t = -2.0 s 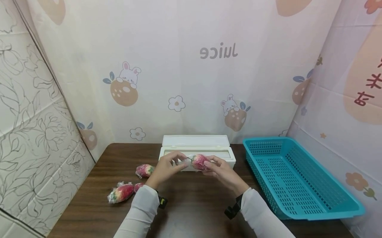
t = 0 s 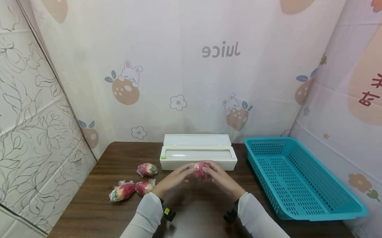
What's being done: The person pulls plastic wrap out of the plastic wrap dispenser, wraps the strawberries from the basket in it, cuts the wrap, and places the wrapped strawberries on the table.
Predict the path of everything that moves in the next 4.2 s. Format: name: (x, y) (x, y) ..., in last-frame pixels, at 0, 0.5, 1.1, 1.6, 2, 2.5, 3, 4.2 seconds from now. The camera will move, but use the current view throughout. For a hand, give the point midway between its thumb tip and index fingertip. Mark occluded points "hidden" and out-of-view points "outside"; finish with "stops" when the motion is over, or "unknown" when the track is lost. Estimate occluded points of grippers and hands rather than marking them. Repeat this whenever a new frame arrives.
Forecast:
plastic-wrapped strawberry: (201, 171) (199, 186) (197, 191) (196, 192) (196, 191) (196, 191) (196, 191) (204, 191)
plastic-wrapped strawberry: (147, 170) (147, 170) (147, 170) (147, 170) (147, 170) (151, 171) (157, 174) (160, 173)
plastic-wrapped strawberry: (145, 188) (145, 188) (145, 188) (146, 189) (148, 189) (148, 190) (161, 200) (193, 210)
plastic-wrapped strawberry: (122, 191) (122, 191) (122, 191) (120, 191) (118, 192) (119, 192) (132, 198) (171, 198)
left hand: (200, 167) (201, 187) (188, 183) (146, 174) (151, 176) (156, 178) (171, 190) (175, 168)
right hand: (207, 166) (202, 187) (201, 189) (206, 184) (209, 183) (209, 183) (209, 184) (218, 182)

